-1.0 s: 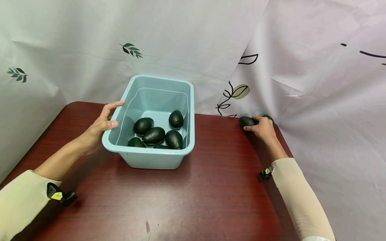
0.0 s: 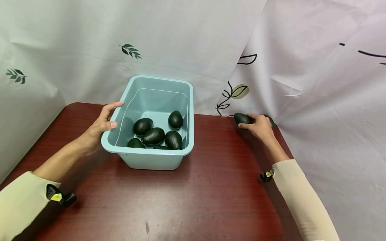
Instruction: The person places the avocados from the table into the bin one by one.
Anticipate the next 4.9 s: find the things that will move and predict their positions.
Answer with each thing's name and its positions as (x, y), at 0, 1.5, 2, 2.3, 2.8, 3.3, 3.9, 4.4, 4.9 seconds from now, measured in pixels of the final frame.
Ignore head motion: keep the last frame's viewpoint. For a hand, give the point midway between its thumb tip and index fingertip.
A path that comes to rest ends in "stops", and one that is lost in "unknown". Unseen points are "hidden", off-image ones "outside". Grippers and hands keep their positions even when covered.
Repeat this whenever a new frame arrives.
large dark green avocado: (243, 120) (228, 113) (222, 109) (218, 108) (212, 105) (202, 103) (190, 101) (179, 104) (169, 109)
right hand: (242, 119) (227, 112) (220, 110) (216, 107) (210, 105) (200, 103) (188, 100) (177, 103) (167, 108)

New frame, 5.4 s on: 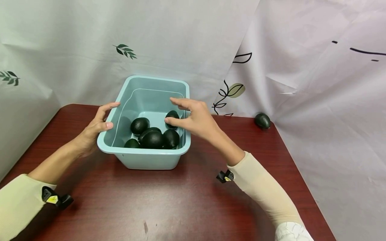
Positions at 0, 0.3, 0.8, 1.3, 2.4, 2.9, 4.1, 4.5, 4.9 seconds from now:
right hand: (164, 109) (168, 109) (176, 108) (185, 107) (201, 109) (204, 113) (227, 115) (241, 112) (250, 111)

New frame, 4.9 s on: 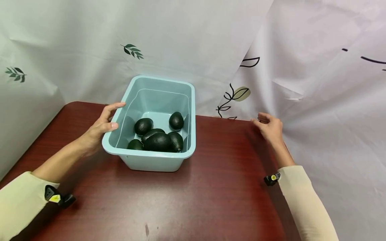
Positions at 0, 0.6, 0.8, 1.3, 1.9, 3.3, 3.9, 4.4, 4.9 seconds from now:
dark green avocado: (267, 126) (267, 126) (266, 125) (268, 124) (267, 126) (260, 124) (252, 117) (240, 113) (227, 109)
right hand: (254, 116) (265, 115) (267, 116) (268, 121) (270, 124) (262, 121) (253, 114) (241, 111) (228, 106)

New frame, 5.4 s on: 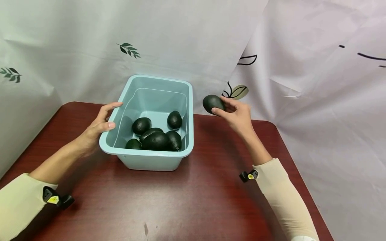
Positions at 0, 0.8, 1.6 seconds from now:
dark green avocado: (213, 104) (194, 101) (176, 116)
right hand: (215, 103) (195, 100) (178, 102)

